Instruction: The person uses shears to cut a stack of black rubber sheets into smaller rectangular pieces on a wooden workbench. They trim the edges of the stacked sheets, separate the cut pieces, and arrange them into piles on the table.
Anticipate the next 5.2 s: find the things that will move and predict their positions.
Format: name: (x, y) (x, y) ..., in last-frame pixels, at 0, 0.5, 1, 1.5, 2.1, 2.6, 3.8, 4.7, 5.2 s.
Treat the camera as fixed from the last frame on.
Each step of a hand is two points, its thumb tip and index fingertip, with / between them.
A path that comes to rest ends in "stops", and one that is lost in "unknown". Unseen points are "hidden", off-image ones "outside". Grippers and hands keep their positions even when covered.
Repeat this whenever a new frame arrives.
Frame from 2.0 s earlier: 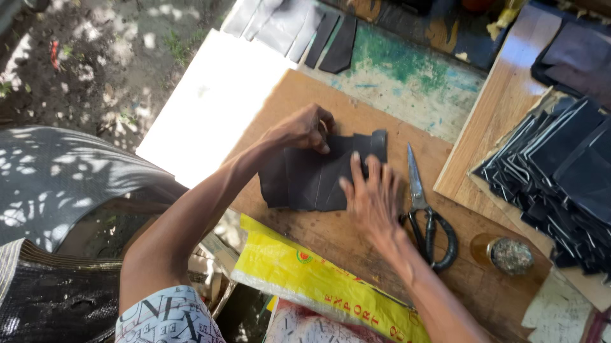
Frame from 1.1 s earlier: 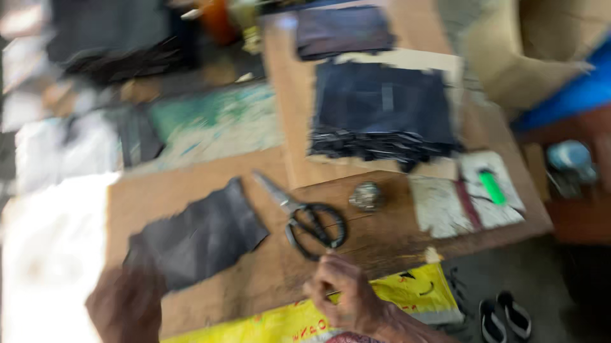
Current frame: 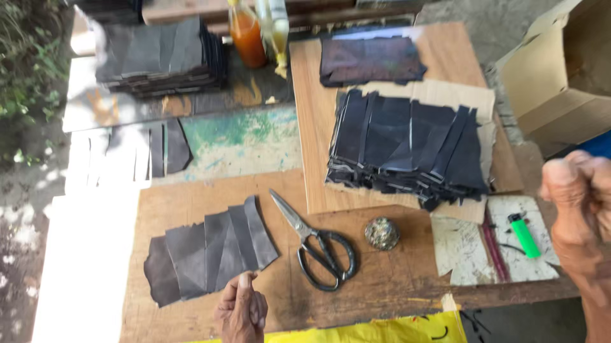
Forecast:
black patchwork rubber sheet: (210, 252) (210, 252) (210, 252) (210, 252) (205, 238) (229, 252) (224, 212) (234, 209) (231, 216)
black-handled shears: (309, 236) (309, 236) (309, 236) (309, 236) (309, 236) (309, 220) (294, 254) (311, 247) (312, 252)
left hand: (244, 278)/(255, 274) (229, 270)/(219, 260) (237, 237)/(229, 200) (242, 239)/(234, 203) (185, 263)/(172, 237) (259, 281)/(249, 272) (241, 231)/(251, 229) (256, 228)/(264, 222) (236, 240)/(237, 222)
right hand: (547, 183)/(546, 186) (350, 281)/(345, 269) (266, 261)/(262, 233) (256, 257)/(258, 230) (339, 263)/(336, 234) (333, 251)/(336, 226) (290, 275)/(306, 264) (313, 261)/(321, 266) (310, 266)/(323, 273)

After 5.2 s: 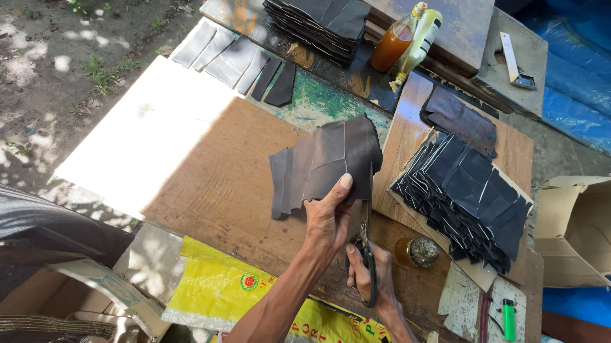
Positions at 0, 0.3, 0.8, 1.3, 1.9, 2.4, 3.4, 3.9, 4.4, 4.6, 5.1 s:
black patchwork rubber sheet: (325, 164) (323, 159) (329, 170) (327, 180) (336, 183) (332, 182) (323, 116) (323, 122) (325, 126) (325, 127) (323, 135)
black-handled shears: (366, 233) (365, 230) (375, 225) (376, 226) (378, 227) (396, 224) (370, 229) (370, 229) (371, 230) (371, 232) (370, 235)
left hand: (345, 180)/(340, 169) (350, 177)/(339, 172) (362, 191)/(353, 190) (361, 201)/(354, 201) (362, 206)/(356, 208) (353, 213)/(346, 201) (309, 164)/(316, 128) (308, 167)/(313, 130) (310, 169)/(315, 133) (310, 170)/(315, 132) (309, 169)/(308, 137)
right hand: (350, 246)/(350, 259) (350, 241)/(351, 253) (363, 237)/(359, 244) (363, 235)/(360, 243) (368, 238)/(361, 244) (372, 231)/(370, 249) (345, 254)/(352, 248) (349, 252)/(352, 252) (361, 248)/(358, 254) (362, 249)/(359, 257) (358, 251)/(358, 262)

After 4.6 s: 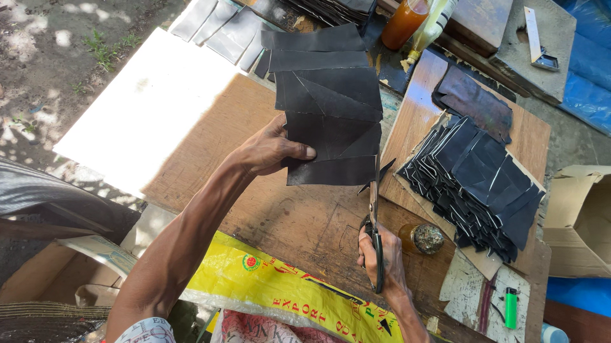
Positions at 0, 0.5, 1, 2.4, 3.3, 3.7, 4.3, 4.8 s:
black patchwork rubber sheet: (327, 107) (325, 116) (331, 122) (324, 131) (331, 150) (331, 153) (333, 160) (335, 174)
black-handled shears: (373, 217) (372, 220) (369, 212) (365, 216) (371, 231) (370, 236) (373, 245) (376, 261)
left hand: (311, 153)/(316, 113) (310, 151)/(309, 118) (314, 158)/(316, 136) (307, 148)/(304, 125) (317, 168)/(320, 143) (318, 170)/(321, 145) (316, 163)/(321, 153) (319, 175)/(326, 163)
right hand: (364, 233)/(360, 242) (359, 235)/(359, 246) (355, 229)/(355, 236) (351, 234)/(354, 247) (353, 228)/(351, 233) (354, 234)/(353, 245) (355, 233)/(355, 251) (359, 245)/(360, 249)

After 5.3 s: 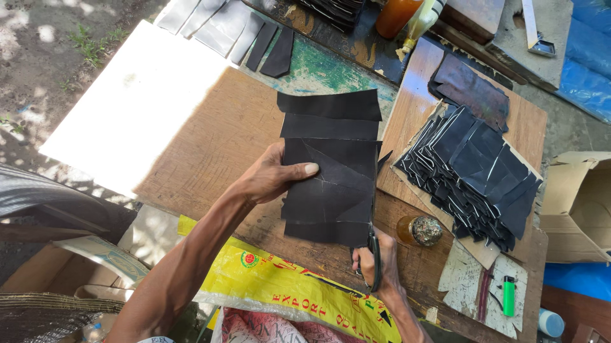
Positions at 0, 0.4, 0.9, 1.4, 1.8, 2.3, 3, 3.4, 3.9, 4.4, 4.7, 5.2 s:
black patchwork rubber sheet: (330, 170) (331, 190) (329, 193) (330, 212) (320, 215) (294, 187) (282, 157) (287, 147) (293, 148) (296, 155) (297, 152) (318, 170)
black-handled shears: (372, 232) (377, 239) (374, 246) (378, 223) (394, 206) (375, 181) (376, 196) (353, 210) (358, 213) (364, 214) (374, 208) (377, 203)
left hand: (309, 168)/(313, 153) (316, 182)/(322, 171) (315, 185)/(315, 168) (320, 201)/(328, 192) (305, 207)/(314, 192) (293, 209)/(298, 190) (324, 175)/(317, 160) (329, 167)/(320, 151) (335, 172)/(330, 160) (336, 181)/(329, 169) (325, 180)/(314, 156) (352, 205)/(346, 188)
right hand: (361, 241)/(354, 243) (357, 242)/(369, 214) (347, 244)/(355, 241) (359, 233)/(366, 219) (373, 220)/(365, 231) (351, 195)/(354, 199) (349, 218)/(352, 210) (331, 236)/(342, 226) (344, 228)/(348, 242) (345, 228)/(348, 246) (349, 227)/(352, 231) (356, 219)/(354, 216)

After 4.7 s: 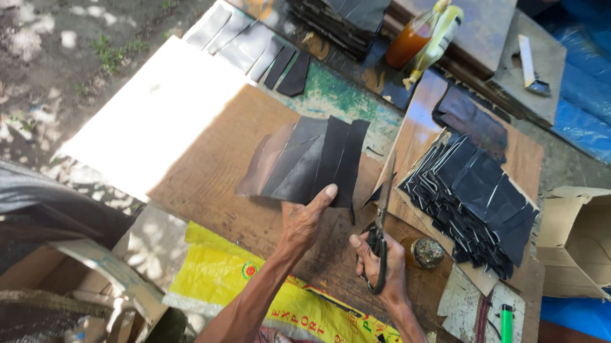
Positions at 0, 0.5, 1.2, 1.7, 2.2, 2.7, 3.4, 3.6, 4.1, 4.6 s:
black patchwork rubber sheet: (307, 162) (329, 182) (329, 191) (316, 200) (304, 208) (239, 149) stops
black-handled shears: (380, 221) (383, 217) (374, 228) (361, 230) (350, 239) (412, 270) (382, 253) (382, 252) (382, 246) (374, 249)
small curved rubber sliver: (374, 152) (374, 152) (374, 152) (374, 152) (374, 152) (374, 152) (374, 152) (388, 157) hidden hidden
left hand: (335, 190)/(325, 166) (359, 216)/(354, 200) (365, 228)/(355, 205) (349, 234)/(344, 219) (335, 237)/(329, 228) (296, 207)/(296, 205) (375, 141)/(373, 141) (385, 149)/(388, 152) (393, 133)/(397, 129) (383, 137)/(391, 133)
right hand: (355, 239)/(357, 244) (362, 230)/(360, 228) (358, 243)/(358, 231) (351, 245)/(346, 242) (338, 250)/(335, 256) (395, 277)/(394, 303) (372, 263)/(372, 283) (373, 263)/(375, 284) (372, 256)/(376, 274) (363, 261)/(365, 281)

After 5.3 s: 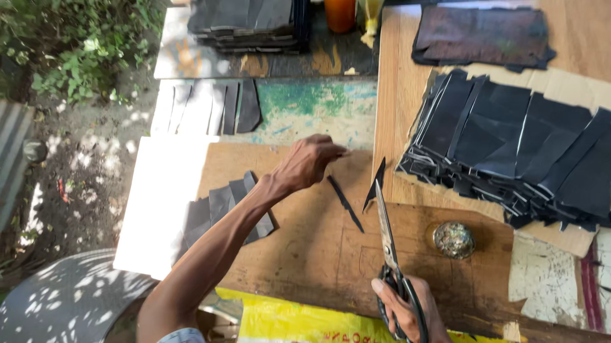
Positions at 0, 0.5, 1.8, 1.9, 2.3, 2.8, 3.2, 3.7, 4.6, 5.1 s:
black patchwork rubber sheet: (221, 212) (221, 212) (221, 212) (221, 212) (221, 212) (256, 210) (269, 212) (291, 219) (265, 185) (265, 180)
black-handled shears: (390, 259) (385, 273) (478, 269) (497, 265) (444, 258) (386, 251) (367, 263) (363, 249) (352, 272) (342, 260)
pointed black rubber offcut: (376, 181) (376, 181) (384, 168) hidden hidden hidden hidden hidden hidden hidden
long thin black rubber strip: (346, 203) (352, 202) (356, 168) hidden hidden hidden hidden hidden hidden hidden
left hand: (330, 156)/(342, 152) (320, 197)/(326, 191) (338, 212)/(342, 203) (347, 240)/(346, 230) (281, 252)/(270, 246) (208, 228)/(197, 221) (255, 240)/(225, 230) (280, 260)/(282, 235) (245, 234)/(241, 186) (248, 237)/(241, 184)
right hand: (377, 285)/(389, 306) (368, 297)/(381, 316) (422, 293)/(424, 298) (422, 286)/(424, 291) (414, 265)/(417, 272) (376, 286)/(383, 295) (357, 292)/(365, 304) (353, 268)/(353, 273) (335, 309)/(359, 294) (328, 290)/(347, 284)

